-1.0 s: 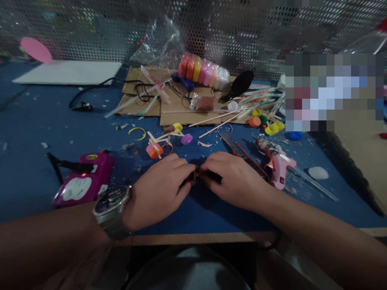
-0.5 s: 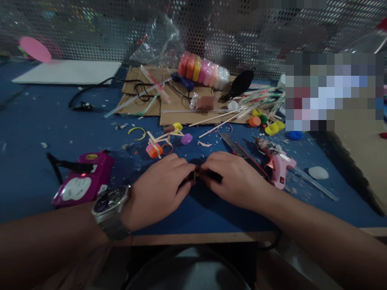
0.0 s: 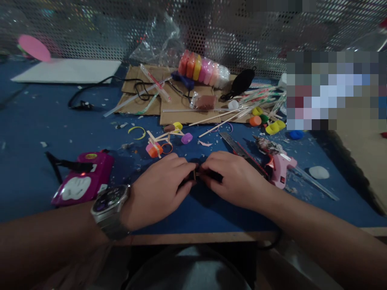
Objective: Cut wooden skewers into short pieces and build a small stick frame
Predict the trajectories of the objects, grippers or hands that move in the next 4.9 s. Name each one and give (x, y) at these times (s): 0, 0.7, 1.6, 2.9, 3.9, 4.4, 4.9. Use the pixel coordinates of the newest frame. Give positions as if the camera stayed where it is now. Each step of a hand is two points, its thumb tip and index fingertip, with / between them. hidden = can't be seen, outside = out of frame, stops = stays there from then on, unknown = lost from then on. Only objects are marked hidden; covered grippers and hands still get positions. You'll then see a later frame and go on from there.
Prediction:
left hand: (192, 180)/(195, 177) (191, 180)/(200, 165) (193, 182)/(200, 169) (195, 185)/(200, 169) (186, 183)/(193, 174) (183, 190)/(182, 194) (195, 185)/(195, 190)
right hand: (204, 175)/(202, 177) (204, 174)/(202, 178) (204, 174)/(203, 178) (204, 174)/(203, 178) (207, 169)/(204, 170) (211, 166)/(206, 169) (202, 196)/(205, 194)

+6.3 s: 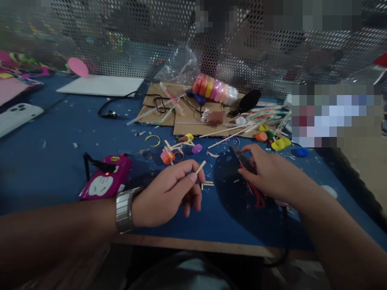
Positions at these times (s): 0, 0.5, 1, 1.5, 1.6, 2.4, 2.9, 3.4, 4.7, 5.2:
red utility knife: (249, 171) (235, 174) (218, 186) (219, 190) (220, 191) (220, 189) stops
left hand: (203, 173)/(201, 184) (202, 175)/(201, 185) (209, 180)/(199, 190) (205, 182)/(201, 189) (206, 181)/(200, 189) (201, 174)/(208, 171) (204, 176)/(214, 166) (206, 176)/(215, 169) (197, 164)/(213, 174) (204, 169)/(211, 173)
right hand: (242, 168)/(242, 153) (226, 181)/(218, 178) (220, 194)/(201, 181) (214, 204)/(204, 188) (214, 207)/(205, 191) (216, 200)/(204, 186) (218, 200)/(207, 192) (220, 200)/(208, 195) (218, 195)/(223, 205) (218, 195)/(218, 203)

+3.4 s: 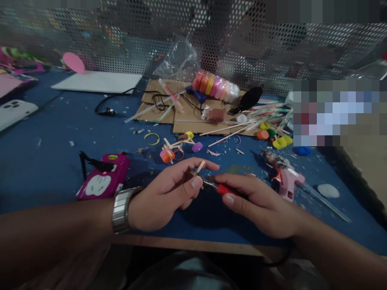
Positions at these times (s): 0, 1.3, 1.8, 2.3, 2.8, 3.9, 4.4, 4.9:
red utility knife: (223, 188) (221, 187) (222, 186) (223, 185) (234, 181) (228, 171) stops
long wooden skewer piece: (197, 171) (195, 173) (195, 170) (195, 171) (194, 168) (216, 199) (217, 195) (217, 195)
left hand: (207, 175)/(216, 168) (198, 163)/(214, 173) (205, 168)/(212, 172) (195, 157)/(216, 169) (201, 166)/(206, 164) (206, 197)/(205, 178) (212, 235)/(219, 224) (213, 237)/(221, 220)
right hand: (221, 199)/(208, 194) (219, 195)/(224, 204) (219, 194)/(219, 202) (220, 189)/(217, 200) (229, 182)/(216, 184) (221, 177)/(225, 178) (220, 182)/(221, 175) (221, 181)/(221, 175)

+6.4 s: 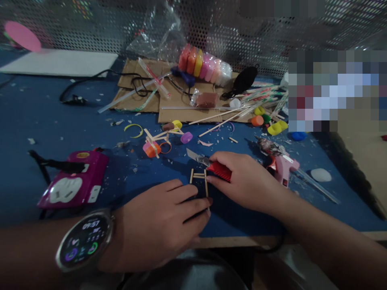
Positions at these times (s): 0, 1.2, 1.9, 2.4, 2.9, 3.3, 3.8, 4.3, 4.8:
red utility knife: (216, 168) (214, 168) (214, 170) (209, 171) (208, 171) (211, 168) (216, 169) (213, 171) (213, 171)
left hand: (207, 232)/(210, 217) (194, 197)/(190, 188) stops

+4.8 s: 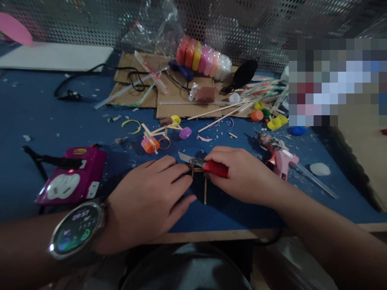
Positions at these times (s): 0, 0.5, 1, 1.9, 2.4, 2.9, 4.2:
left hand: (193, 194)/(192, 183) (194, 194)/(192, 182) (194, 194)/(193, 184) (195, 196)/(192, 183) (195, 195)/(193, 183) (195, 196)/(194, 184) (196, 198)/(201, 182)
right hand: (210, 172)/(205, 171) (210, 172)/(205, 170) (210, 172)/(203, 170) (208, 172)/(202, 170) (215, 170)/(204, 163) stops

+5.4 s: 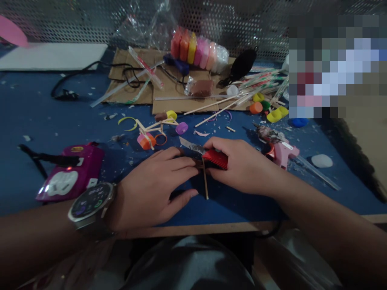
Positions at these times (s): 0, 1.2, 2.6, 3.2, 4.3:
left hand: (197, 189)/(201, 176) (197, 190)/(201, 177) (189, 180)/(189, 179) (190, 182)/(191, 179) (191, 183)/(192, 179)

